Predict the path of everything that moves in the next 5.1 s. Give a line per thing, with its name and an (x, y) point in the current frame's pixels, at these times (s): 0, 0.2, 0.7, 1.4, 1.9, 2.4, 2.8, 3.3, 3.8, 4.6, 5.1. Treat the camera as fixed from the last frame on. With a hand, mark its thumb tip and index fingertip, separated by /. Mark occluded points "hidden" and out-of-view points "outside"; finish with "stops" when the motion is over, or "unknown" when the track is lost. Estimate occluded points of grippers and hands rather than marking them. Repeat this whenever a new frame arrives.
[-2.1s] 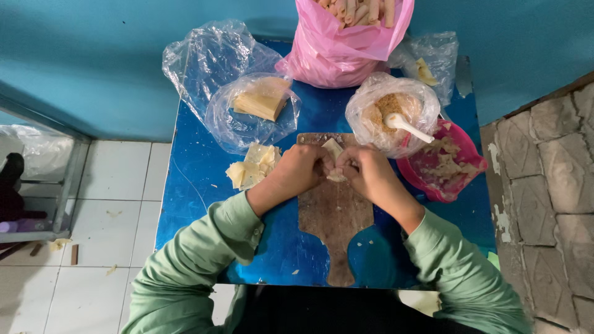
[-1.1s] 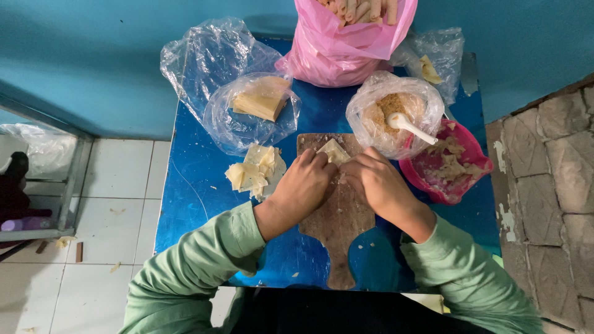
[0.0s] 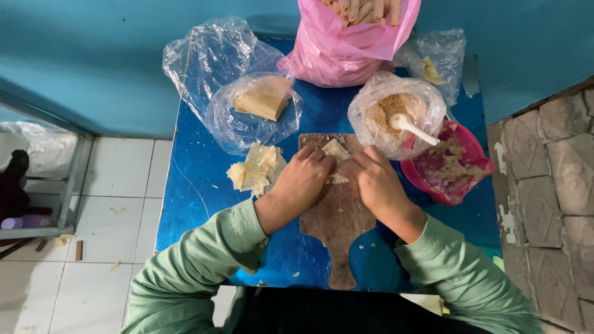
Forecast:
spring roll wrapper: (336, 160) (336, 158) (335, 157) (332, 155) (360, 168) hidden hidden hidden hidden hidden hidden
spring roll wrapper: hidden hidden hidden hidden (350, 178) (350, 178) (350, 178) (350, 178) (346, 186) (335, 182) (338, 177)
white plastic spoon: (413, 128) (413, 128) (413, 128) (413, 128) (413, 128) (410, 124) (415, 110) (414, 109) (414, 139) (376, 169) (403, 127)
left hand: (326, 181)/(329, 172) (320, 178)/(327, 166) (322, 178)/(328, 166) (323, 173)/(326, 150) (353, 176)/(354, 167) outside (355, 90)/(344, 88) (327, 163)/(320, 158) (333, 181)/(325, 163) (316, 191)/(310, 182) (333, 186)/(326, 179)
right hand: (351, 175)/(343, 169) (346, 166)/(343, 164) (342, 166)/(342, 160) (346, 169)/(335, 153) (373, 177)/(367, 154) (438, 147)/(433, 130) (444, 119)/(444, 124) (442, 104)/(433, 101) (454, 141)/(442, 136) (401, 188)/(390, 177) (355, 186)/(358, 179)

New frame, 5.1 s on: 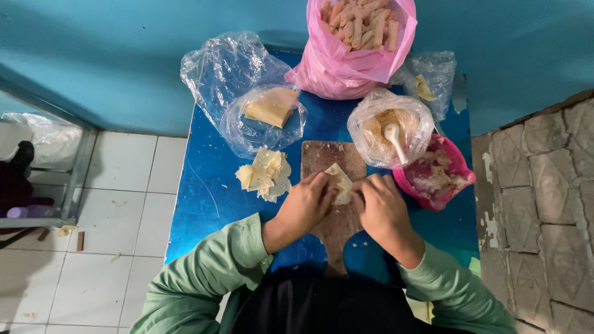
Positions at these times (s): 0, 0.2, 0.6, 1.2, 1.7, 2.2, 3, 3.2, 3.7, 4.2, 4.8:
spring roll wrapper: (339, 185) (339, 182) (338, 175) (338, 174) (337, 176) (337, 175) (336, 167) (335, 166) (335, 165) (334, 168) (358, 184)
left hand: (333, 192)/(327, 185) (333, 189)/(332, 183) (329, 192)/(333, 179) (331, 199)/(331, 183) (325, 196)/(334, 179) (331, 185)/(332, 180) (326, 185)/(333, 170) (326, 181)/(333, 170) (325, 184)/(328, 175) (325, 184)/(329, 165) (348, 183)/(353, 172)
right hand: (352, 192)/(355, 186) (349, 193)/(353, 188) (353, 186)/(352, 178) (346, 187)/(344, 182) (349, 190)/(341, 182) (344, 184)/(341, 181) (340, 181)/(339, 175) (346, 179)/(338, 172) (344, 174)/(338, 171) (344, 185)/(339, 168) (367, 185)/(367, 167)

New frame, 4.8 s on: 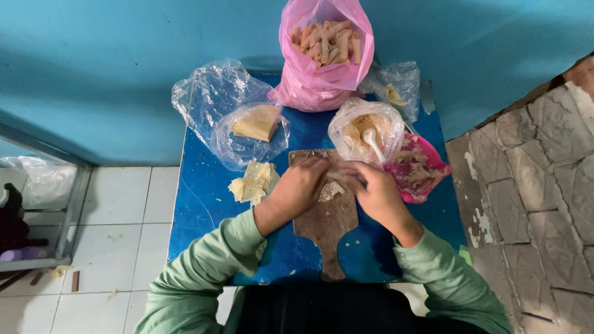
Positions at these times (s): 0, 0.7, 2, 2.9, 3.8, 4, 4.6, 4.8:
spring roll wrapper: (330, 190) (330, 190) (330, 190) (325, 183) (322, 177) (321, 174) stops
white plastic spoon: (373, 144) (373, 144) (386, 125) (341, 180) (372, 141) stops
left hand: (329, 177)/(332, 166) (333, 49)/(337, 33) (338, 47)/(364, 10) (309, 189)/(308, 182) (316, 180)/(320, 165) (314, 179)/(317, 164) (316, 194)/(316, 176) (317, 190)/(315, 176)
right hand: (346, 178)/(344, 161) (377, 164)/(378, 150) (405, 118)/(398, 119) (356, 186)/(351, 179) (334, 185)/(335, 178) (331, 181)/(333, 175) (330, 187)/(322, 177) (328, 177)/(327, 173)

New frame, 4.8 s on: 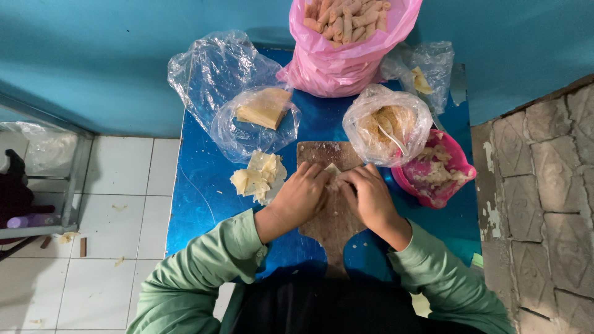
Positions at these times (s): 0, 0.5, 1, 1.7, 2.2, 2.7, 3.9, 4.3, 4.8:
spring roll wrapper: (333, 178) (332, 176) (333, 172) (334, 168) (332, 167) (330, 171) (358, 93) hidden hidden
left hand: (327, 196)/(327, 180) (326, 178)/(326, 174) (324, 184)/(325, 175) (323, 177)/(326, 168) (326, 175)/(325, 169) (320, 188)/(326, 158) outside/(267, 311) outside/(298, 313) outside/(305, 312)
right hand: (341, 183)/(340, 178) (338, 179)/(340, 174) (342, 181)/(338, 178) (344, 170)/(337, 167) (339, 173)/(336, 168) (345, 182)/(334, 169) (377, 95)/(371, 88) (301, 145)/(298, 134) (267, 131)/(264, 124)

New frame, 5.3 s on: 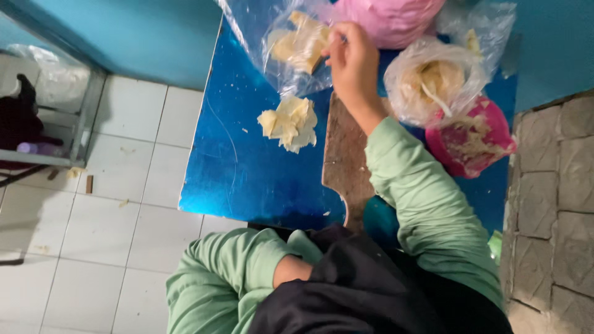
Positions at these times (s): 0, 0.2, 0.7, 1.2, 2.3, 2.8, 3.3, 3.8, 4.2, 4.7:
small stack of wrappers: (308, 44) (325, 63) (376, 158) (371, 171) (380, 171) (369, 151) (341, 124) (336, 109) (353, 117) (359, 119)
left hand: (345, 263)/(347, 251) (340, 258)/(339, 250) (320, 264)/(316, 256) (222, 288)/(216, 266) (381, 132)/(392, 105) (354, 144)/(364, 125) (326, 119)/(331, 97) (320, 113)/(325, 85) (334, 130)/(345, 91) (342, 133)/(348, 95)
right hand: (331, 36)/(332, 35) (345, 62)/(344, 62) (389, 133)/(386, 125) (371, 157)/(367, 143) (381, 168)/(384, 153) (378, 150)/(385, 137) (377, 131)/(376, 126) (369, 124)/(372, 122) (377, 118)/(380, 114) (361, 142)/(365, 128)

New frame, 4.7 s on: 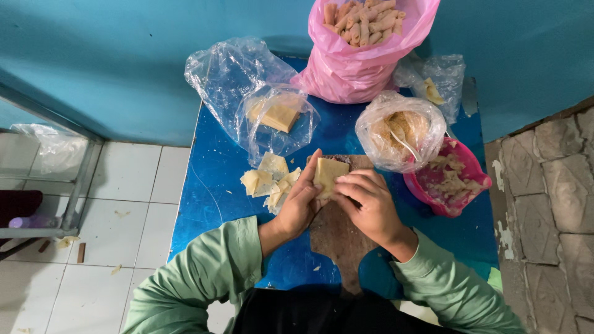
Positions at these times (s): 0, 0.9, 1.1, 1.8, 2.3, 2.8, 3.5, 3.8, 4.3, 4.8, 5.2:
small stack of wrappers: (329, 177) (306, 164) (305, 163) (329, 185) (310, 167) (329, 178) (333, 191) (324, 178) (314, 169) (318, 171) (324, 175)
spring roll wrapper: hidden (370, 164) (339, 179) (339, 169) hidden hidden hidden hidden hidden hidden hidden
spring roll wrapper: hidden hidden hidden (339, 182) (339, 184) (341, 189) (344, 196) (345, 198) hidden hidden hidden
spring roll wrapper: hidden hidden hidden hidden hidden hidden (346, 188) (384, 169) (338, 195) (340, 202) (340, 202)
left hand: (318, 189)/(320, 152) (309, 171)/(289, 140) (308, 168)/(287, 140) (338, 196)/(325, 155) (306, 182)/(290, 142) (316, 201)/(311, 145) (328, 213)/(321, 153) (316, 196)/(303, 146) (310, 184)/(294, 139) (311, 188)/(299, 141) (312, 194)/(303, 144)
right hand: (335, 197)/(336, 185) (381, 168)/(384, 164) (347, 193)/(348, 187) (349, 190)/(353, 182) (346, 200)/(348, 195) (339, 205)/(341, 190) (358, 194)/(356, 191) (394, 177)/(396, 173) (345, 215)/(342, 213) (356, 196)/(358, 190) (358, 194)/(363, 188)

